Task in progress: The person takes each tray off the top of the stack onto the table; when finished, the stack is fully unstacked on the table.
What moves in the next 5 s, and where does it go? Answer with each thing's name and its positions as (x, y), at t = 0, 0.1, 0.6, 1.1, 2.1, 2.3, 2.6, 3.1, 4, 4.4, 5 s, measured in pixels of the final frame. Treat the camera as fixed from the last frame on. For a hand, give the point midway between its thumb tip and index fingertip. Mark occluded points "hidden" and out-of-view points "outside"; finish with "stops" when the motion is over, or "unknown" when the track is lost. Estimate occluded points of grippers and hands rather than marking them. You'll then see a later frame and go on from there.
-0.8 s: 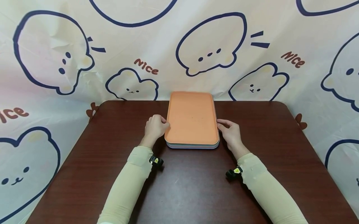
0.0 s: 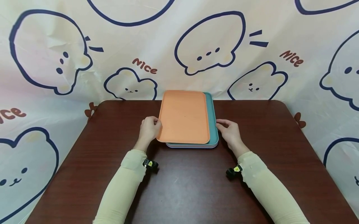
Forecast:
orange tray: (184, 116) (183, 116) (174, 116) (164, 115) (134, 118) (129, 120) (122, 121) (119, 121) stops
left hand: (156, 122) (154, 121) (146, 120) (135, 121) (104, 125) (99, 127) (92, 128) (89, 126) (87, 123) (95, 120) (119, 118)

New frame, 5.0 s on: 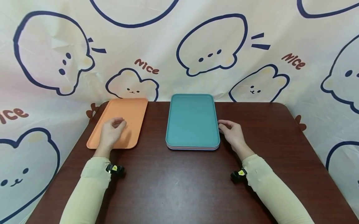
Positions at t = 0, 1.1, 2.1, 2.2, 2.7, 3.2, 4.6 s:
teal tray: (192, 119) (192, 119) (191, 119) (190, 119) (178, 119) (168, 119) (169, 120)
left hand: (120, 119) (159, 124) (164, 125) (161, 125) (150, 125) (140, 124) (136, 127)
right hand: (216, 123) (215, 123) (212, 124) (210, 124) (199, 124) (188, 124) (190, 121)

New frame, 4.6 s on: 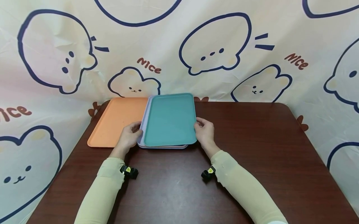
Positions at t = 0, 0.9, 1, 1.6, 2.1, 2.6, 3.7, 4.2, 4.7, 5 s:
teal tray: (171, 119) (188, 119) (192, 119) (208, 119) (217, 120) (214, 122) stops
right hand: (192, 121) (210, 121) (214, 121) (230, 122) (239, 124) (235, 126) (233, 122) (214, 120) (196, 121) (190, 121)

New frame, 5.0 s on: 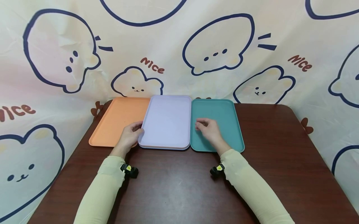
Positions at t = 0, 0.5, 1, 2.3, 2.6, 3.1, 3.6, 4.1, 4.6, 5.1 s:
lavender tray: (167, 121) (167, 121) (168, 120) (175, 117) (181, 116) (194, 116) (207, 118) (221, 119) (237, 120) (251, 122)
right hand: (193, 122) (184, 124) (186, 125) (195, 119) (201, 118) (215, 120) (229, 121) (243, 123) (260, 124) (275, 126)

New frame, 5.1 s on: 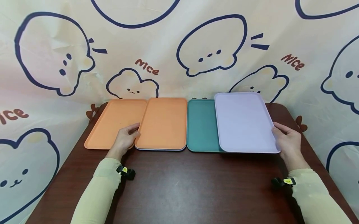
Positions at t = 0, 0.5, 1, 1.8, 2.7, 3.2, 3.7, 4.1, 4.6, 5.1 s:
lavender tray: (245, 121) (258, 123) (264, 124) (260, 125) stops
right hand: (270, 124) (283, 125) (289, 126) (284, 128) (254, 118) (226, 119) (204, 122) (191, 124) (183, 125) (181, 126)

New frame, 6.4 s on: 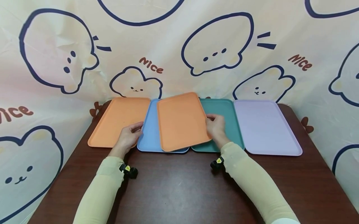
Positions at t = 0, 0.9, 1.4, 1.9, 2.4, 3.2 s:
orange tray: (183, 121) (193, 132) (195, 149) (197, 171) (196, 183) (192, 185)
right hand: (202, 117) (214, 119) (212, 127) (208, 141) (203, 152) (196, 153)

